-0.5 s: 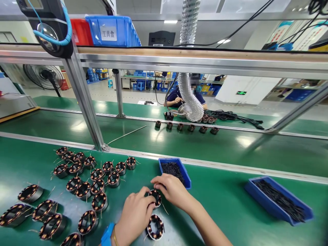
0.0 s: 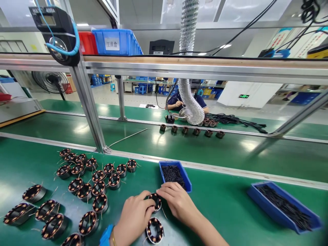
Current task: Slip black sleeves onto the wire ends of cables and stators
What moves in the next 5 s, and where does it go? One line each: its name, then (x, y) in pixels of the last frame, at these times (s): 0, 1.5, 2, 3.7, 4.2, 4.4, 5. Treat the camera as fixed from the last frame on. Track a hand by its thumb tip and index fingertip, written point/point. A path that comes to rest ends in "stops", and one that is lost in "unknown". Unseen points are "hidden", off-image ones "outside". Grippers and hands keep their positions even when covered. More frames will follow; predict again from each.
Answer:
copper-wound ring stator: (155, 202) (157, 209) stops
copper-wound ring stator: (132, 165) (138, 185) (139, 185) hidden hidden hidden (154, 187)
copper-wound ring stator: (121, 170) (121, 170) (121, 170) (134, 181) (131, 180) (132, 181) (134, 182)
left hand: (151, 205)/(156, 208) (133, 188)/(144, 187) (134, 190)/(143, 188) (135, 181)/(134, 181) (137, 182)/(134, 181) (142, 184)/(135, 180) (136, 185)/(134, 176)
right hand: (165, 195)/(154, 192) (146, 172)/(143, 175) (144, 176)/(140, 178) (139, 169)/(138, 174) (135, 170)/(137, 174) (136, 175)/(136, 181) (174, 168)/(172, 168)

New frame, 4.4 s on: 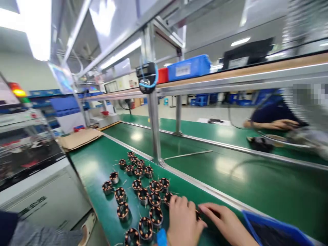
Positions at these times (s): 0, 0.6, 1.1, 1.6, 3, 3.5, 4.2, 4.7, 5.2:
copper-wound ring stator: (189, 208) (192, 211) (199, 214) (198, 217) (194, 217) stops
copper-wound ring stator: (168, 197) (168, 197) (168, 197) (168, 197) (169, 205) (169, 199) (171, 202) stops
left hand: (203, 221)/(193, 210) (195, 217)/(192, 204) (206, 221)/(201, 211) (200, 225)/(203, 217) (168, 206)/(178, 208) (165, 197)/(171, 202) (169, 206)/(171, 207) stops
right hand: (197, 205)/(196, 212) (275, 231)/(269, 228) (286, 245)/(276, 245) (274, 241)/(272, 242) (268, 219)/(259, 219) (179, 183)/(181, 187) (173, 188)/(177, 194) (175, 192)/(175, 197) (185, 205)/(174, 199)

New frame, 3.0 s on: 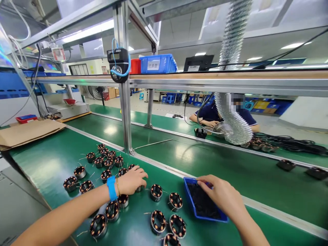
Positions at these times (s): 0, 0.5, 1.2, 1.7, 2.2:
left hand: (137, 187)/(144, 187) (135, 181)/(140, 183) (137, 188)/(139, 188) stops
right hand: (199, 181)/(195, 182) (147, 167)/(149, 170) (142, 172)/(144, 177) (143, 175)/(143, 179) (150, 183)/(142, 181)

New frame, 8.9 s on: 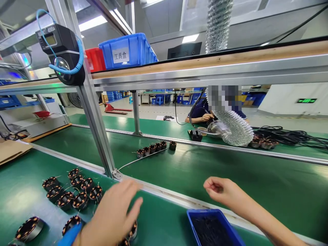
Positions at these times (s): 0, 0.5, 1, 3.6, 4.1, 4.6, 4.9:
copper-wound ring stator: (140, 153) (142, 152) (143, 149) (148, 160) stops
left hand: (138, 185)/(142, 176) (144, 152)/(142, 149) (146, 152)/(143, 151) (150, 212)/(163, 194) unknown

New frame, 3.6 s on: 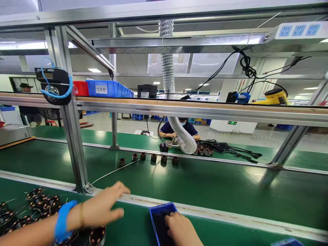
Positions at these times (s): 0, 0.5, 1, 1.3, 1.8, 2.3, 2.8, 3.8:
right hand: (176, 230)/(167, 227) (168, 214)/(164, 216) (170, 217)/(168, 219) (170, 222)/(170, 229) outside outside outside outside

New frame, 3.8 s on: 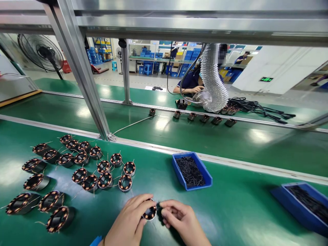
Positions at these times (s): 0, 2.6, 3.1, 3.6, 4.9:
copper-wound ring stator: (149, 210) (151, 179) stops
copper-wound ring stator: (125, 182) (152, 233) (153, 236) (152, 230) (151, 219)
left hand: (141, 219)/(158, 205) (147, 240)/(152, 239) (144, 243)/(152, 240) (150, 241)/(150, 235) (148, 225)/(151, 224)
right hand: (160, 209)/(159, 210) (162, 214)/(158, 215) (171, 243)/(160, 236) (169, 229)/(159, 222) (170, 224)/(163, 214)

